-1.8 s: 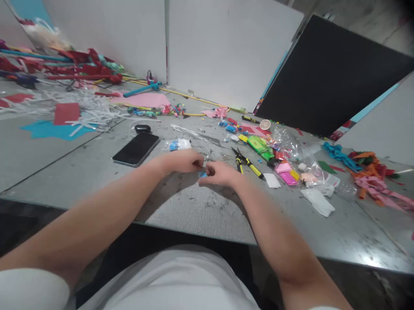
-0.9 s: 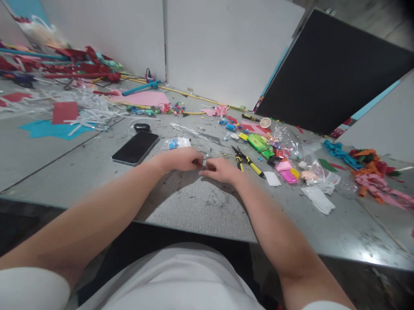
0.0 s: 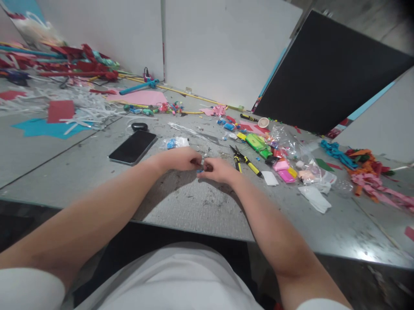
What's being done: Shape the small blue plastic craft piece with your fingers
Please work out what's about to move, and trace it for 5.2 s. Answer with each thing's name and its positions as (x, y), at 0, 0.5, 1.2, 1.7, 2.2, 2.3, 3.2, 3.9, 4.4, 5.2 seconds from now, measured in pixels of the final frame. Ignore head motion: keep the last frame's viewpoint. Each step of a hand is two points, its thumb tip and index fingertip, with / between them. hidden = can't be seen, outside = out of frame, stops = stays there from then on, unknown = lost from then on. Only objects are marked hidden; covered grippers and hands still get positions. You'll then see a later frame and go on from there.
small blue craft piece: (199, 173) (199, 173) (202, 166) (203, 159) (204, 159) (205, 159) (201, 174) stops
left hand: (200, 171)/(195, 167) (200, 171)/(196, 167) (200, 170)/(198, 167) (203, 166)/(198, 163) (205, 161)/(201, 159) (206, 159)/(201, 158) (204, 172)/(199, 169) (202, 172)/(197, 168) (201, 171)/(197, 168) (205, 158)/(195, 161)
right hand: (197, 175)/(205, 173) (197, 175)/(205, 171) (198, 168)/(206, 169) (199, 162)/(205, 166) (198, 160)/(201, 164) (199, 160)/(201, 163) (198, 168)/(205, 175) (198, 167)/(206, 174) (200, 165)/(210, 168) (198, 165)/(207, 167)

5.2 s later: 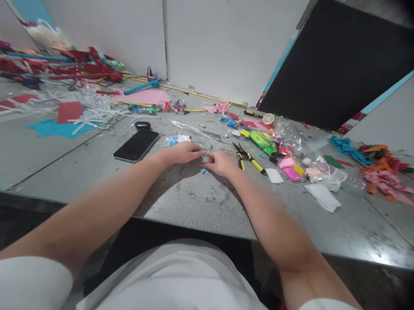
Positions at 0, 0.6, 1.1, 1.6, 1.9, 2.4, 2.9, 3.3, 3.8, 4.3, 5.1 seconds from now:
right hand: (200, 162)/(209, 164) (201, 165)/(208, 166) (199, 166)/(206, 165) (198, 168)/(206, 167) (197, 170)/(206, 168) (197, 169)/(206, 169) (198, 170)/(207, 170) (199, 170)/(208, 171) (199, 177)/(209, 172) (199, 174)/(208, 170) (199, 164)/(208, 166)

